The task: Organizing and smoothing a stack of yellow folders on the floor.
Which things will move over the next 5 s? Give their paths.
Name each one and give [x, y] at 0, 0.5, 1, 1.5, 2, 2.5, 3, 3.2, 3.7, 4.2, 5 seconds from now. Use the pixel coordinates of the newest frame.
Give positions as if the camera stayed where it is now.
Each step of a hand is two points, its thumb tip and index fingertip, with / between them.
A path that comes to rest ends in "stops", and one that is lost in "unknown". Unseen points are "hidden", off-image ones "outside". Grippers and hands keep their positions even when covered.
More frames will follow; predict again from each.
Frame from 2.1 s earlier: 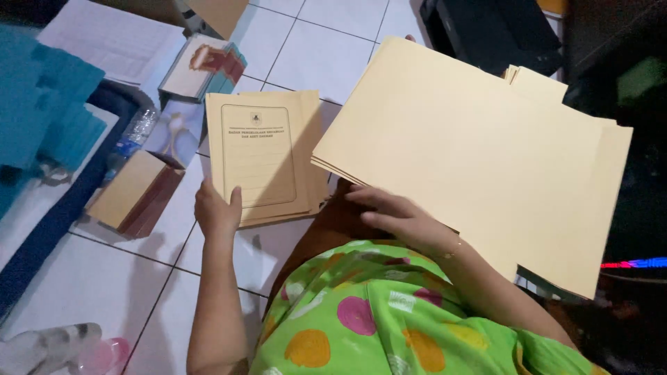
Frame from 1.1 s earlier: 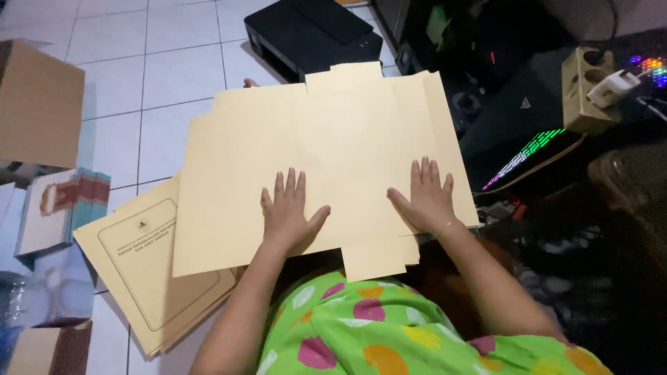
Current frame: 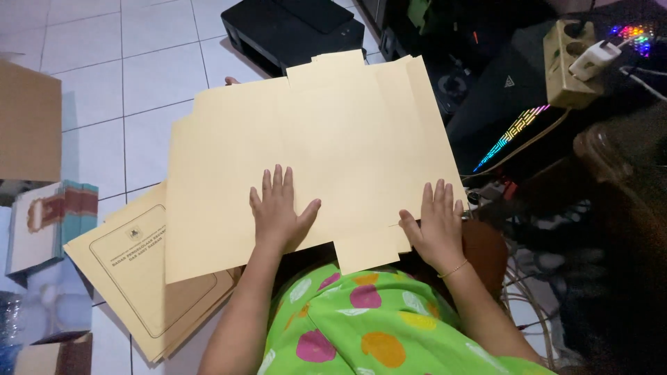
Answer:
yellow printed folder: [307, 172] [300, 171] [293, 171] [292, 173] [288, 171] [290, 169] [294, 165] [294, 165] [295, 167] [291, 165] [293, 175]
left hand: [318, 200]/[288, 173] [318, 202]/[289, 175] [317, 201]/[288, 176] [317, 200]/[288, 174] [316, 201]/[287, 173] [318, 200]/[289, 172] [319, 198]/[291, 169] [320, 198]/[291, 171] [313, 193]/[292, 171] [306, 192]/[293, 170] [304, 85]/[274, 77]
right hand: [401, 211]/[428, 187] [364, 104]/[387, 85] [351, 121]/[368, 108] [345, 107]/[363, 90] [385, 202]/[398, 174] [343, 108]/[362, 90] [400, 255]/[399, 202] [394, 252]/[399, 195] [334, 206]/[348, 177] [358, 204]/[370, 178] [355, 214]/[363, 188]

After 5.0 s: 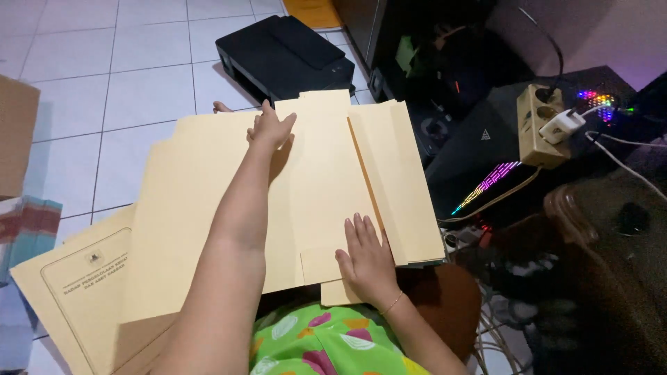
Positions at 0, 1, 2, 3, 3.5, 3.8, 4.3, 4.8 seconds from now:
yellow printed folder: [276, 206] [270, 202] [268, 198] [254, 205] [284, 207] [312, 203] stops
left hand: [294, 114]/[265, 103] [314, 128]/[281, 119] [302, 231]/[278, 211] [104, 303]/[101, 305] [227, 235]/[268, 201] [327, 250]/[315, 211] [325, 248]/[314, 208] [323, 241]/[299, 205]
right hand: [337, 251]/[347, 222] [335, 250]/[346, 222] [339, 248]/[350, 220] [326, 252]/[338, 223] [334, 256]/[363, 214] [408, 218]/[395, 207] [282, 159]/[287, 140] [337, 207]/[348, 182]

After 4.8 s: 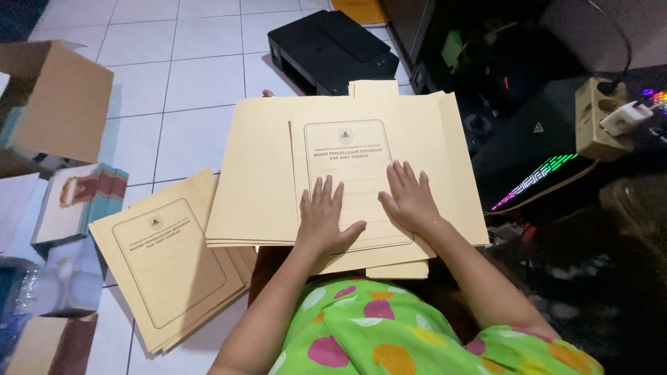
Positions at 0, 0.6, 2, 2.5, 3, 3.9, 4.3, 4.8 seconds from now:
left hand: [365, 222]/[342, 187] [333, 206]/[328, 182] [332, 206]/[324, 184] [331, 207]/[323, 184] [331, 204]/[323, 181] [362, 145]/[351, 120] [328, 124]/[300, 113] [365, 245]/[340, 212]
right hand: [378, 191]/[389, 169] [331, 178]/[332, 157] [346, 129]/[352, 112] [390, 218]/[398, 195] [327, 170]/[332, 149] [382, 218]/[391, 194] [382, 218]/[390, 195] [386, 214]/[395, 194]

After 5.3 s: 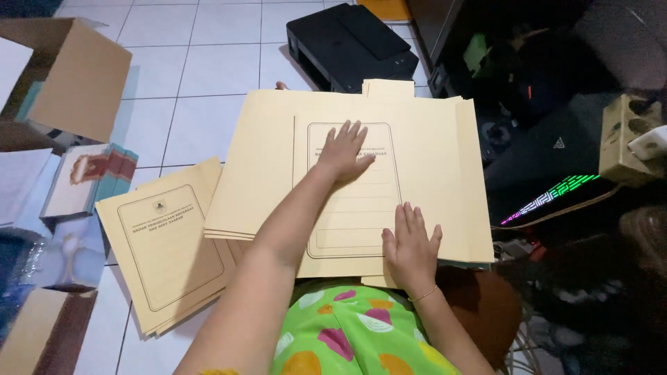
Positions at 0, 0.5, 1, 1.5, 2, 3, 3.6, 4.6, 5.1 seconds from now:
yellow printed folder: [352, 193] [354, 189] [357, 191] [358, 190] [359, 191] [361, 192] [277, 188] [170, 250] [172, 244]
yellow printed folder: [263, 161] [263, 161] [263, 161] [263, 161] [263, 161] [263, 161] [263, 161] [263, 161] [356, 175]
left hand: [377, 156]/[365, 131] [339, 207]/[313, 183] [374, 230]/[380, 194] [339, 154]/[313, 136] [369, 252]/[367, 214] [322, 260]/[313, 232] [233, 270]/[225, 252] [165, 296]/[139, 304] [358, 208]/[341, 168]
right hand: [386, 229]/[399, 209] [389, 228]/[401, 207] [389, 227]/[401, 207] [389, 228]/[402, 207] [390, 229]/[402, 208] [392, 232]/[407, 210] [327, 250]/[333, 216] [226, 296]/[231, 280] [451, 218]/[477, 195]

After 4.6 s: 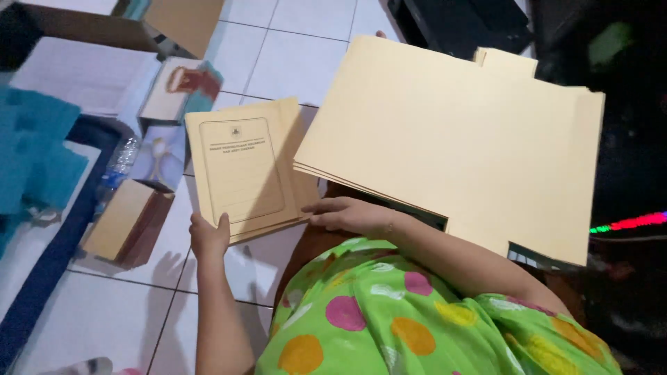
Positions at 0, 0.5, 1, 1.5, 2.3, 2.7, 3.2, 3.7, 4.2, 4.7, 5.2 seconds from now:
yellow printed folder: [246, 172] [258, 162] stops
yellow printed folder: [453, 141] [499, 135] [478, 135] [460, 135] [491, 132] [471, 125] [469, 126] [459, 133] [478, 130] [472, 127] [471, 128]
left hand: [227, 215]/[202, 217] [451, 169]/[443, 122] [434, 175]/[411, 138] [432, 175]/[407, 139] [430, 173]/[408, 138] [429, 172]/[407, 137] [427, 172]/[404, 137] [455, 106]/[432, 77] [442, 169]/[416, 136] [430, 180]/[407, 145] [425, 175]/[408, 145]
right hand: [309, 222]/[306, 211] [553, 200]/[590, 182] [501, 197]/[529, 184] [507, 93]/[533, 87] [515, 214]/[562, 189] [485, 147]/[508, 132] [494, 122]/[517, 110] [487, 198]/[511, 175] [495, 206]/[511, 186] [478, 272]/[505, 216] [476, 192]/[504, 178]

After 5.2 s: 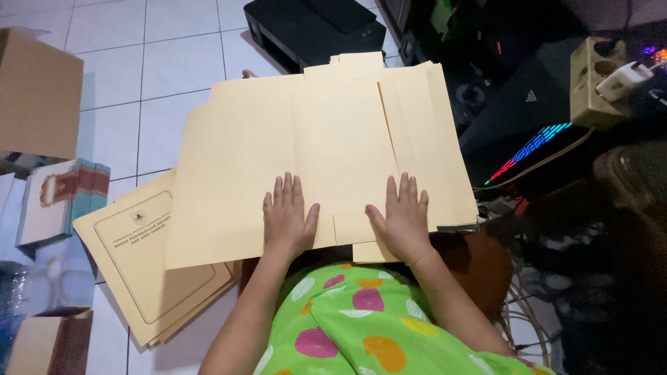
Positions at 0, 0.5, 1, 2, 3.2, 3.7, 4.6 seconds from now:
yellow printed folder: [302, 167] [303, 169] [307, 174] [304, 169] [289, 171] [333, 168] [348, 168]
left hand: [317, 204]/[296, 180] [315, 192]/[290, 177] [321, 117]/[302, 83] [364, 119]/[350, 94] [114, 271]/[150, 259] [323, 136]/[320, 107] [338, 165]/[329, 146]
right hand: [367, 204]/[390, 180] [366, 208]/[387, 182] [363, 215]/[386, 185] [369, 223]/[381, 199] [368, 219]/[397, 191] [370, 221]/[401, 195] [335, 110]/[340, 110]

